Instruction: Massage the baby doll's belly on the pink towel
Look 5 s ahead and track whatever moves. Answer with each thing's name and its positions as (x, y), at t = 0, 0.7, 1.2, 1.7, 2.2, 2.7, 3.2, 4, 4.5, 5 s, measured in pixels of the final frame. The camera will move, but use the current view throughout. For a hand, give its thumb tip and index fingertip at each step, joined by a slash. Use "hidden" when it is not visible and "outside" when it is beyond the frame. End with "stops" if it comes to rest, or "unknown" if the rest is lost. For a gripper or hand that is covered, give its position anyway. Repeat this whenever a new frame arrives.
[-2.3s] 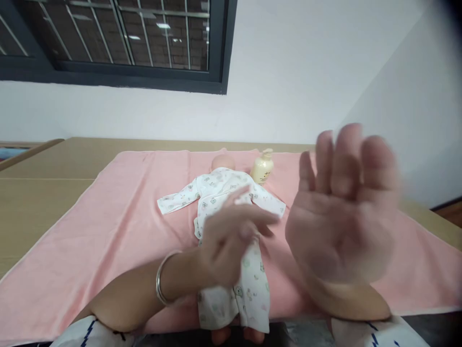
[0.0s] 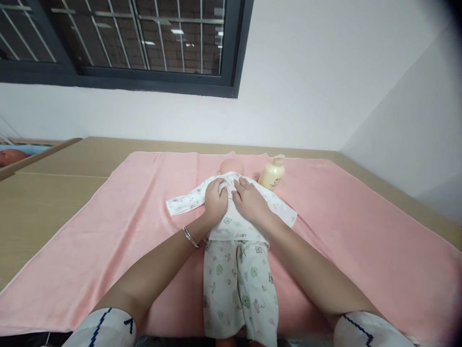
left hand: (223, 187)/(226, 179) (231, 188)/(227, 176) (226, 187)/(229, 181) (231, 193)/(233, 184) (227, 186)/(226, 179) stops

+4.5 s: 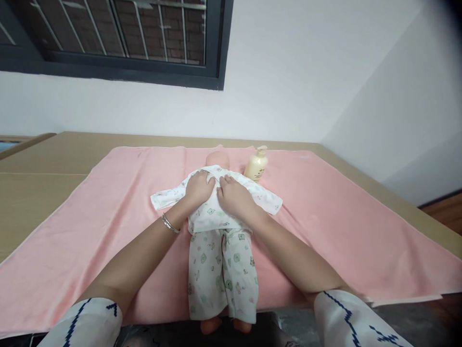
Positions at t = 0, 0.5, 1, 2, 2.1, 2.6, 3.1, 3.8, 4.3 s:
right hand: (219, 186)/(219, 180) (221, 179)/(223, 169) (222, 177)/(225, 168) (220, 182)/(223, 182) (221, 178)/(223, 177) (220, 182)/(224, 185) (221, 178)/(228, 171) (221, 179)/(220, 176) (221, 181)/(220, 176)

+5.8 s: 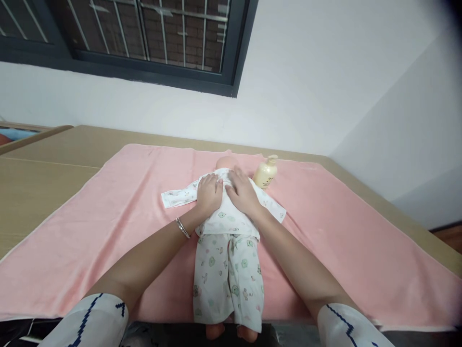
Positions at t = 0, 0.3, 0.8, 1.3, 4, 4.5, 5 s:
left hand: (220, 179)/(221, 176) (221, 180)/(221, 176) (217, 164)/(224, 165) (244, 150)/(257, 156) (210, 179)/(243, 186) (222, 182)/(247, 183) unknown
right hand: (228, 184)/(227, 171) (227, 185)/(228, 170) (259, 168)/(259, 150) (270, 174)/(269, 156) (226, 266)/(214, 225) (235, 260)/(237, 178) (201, 294)/(219, 196)

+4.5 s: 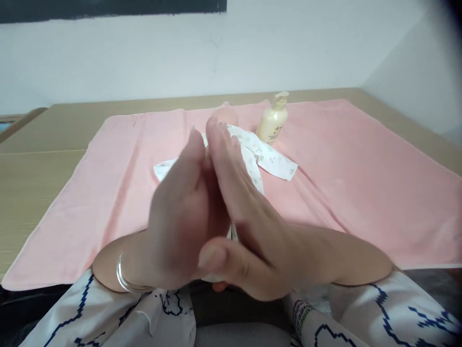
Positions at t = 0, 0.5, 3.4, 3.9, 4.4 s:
right hand: (190, 261)/(200, 115) (159, 296)/(181, 154) unknown

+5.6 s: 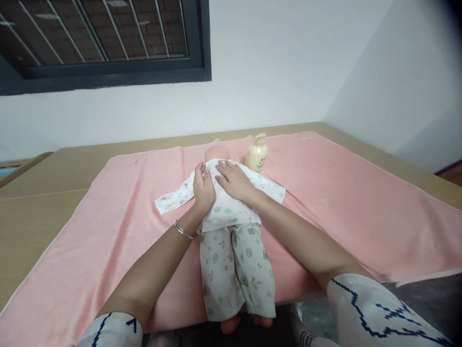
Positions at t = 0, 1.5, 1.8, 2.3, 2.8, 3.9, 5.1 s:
left hand: (206, 168)/(204, 161) (213, 172)/(213, 173) (218, 176)/(214, 176) (213, 170)/(210, 170) (214, 171)/(210, 170) (215, 174)/(215, 177) (214, 174)/(213, 167)
right hand: (217, 176)/(215, 166) (219, 180)/(220, 172) (224, 170)/(222, 167) (221, 175)/(222, 176) (222, 173)/(223, 169) (222, 173)/(222, 164) (221, 174)/(220, 165)

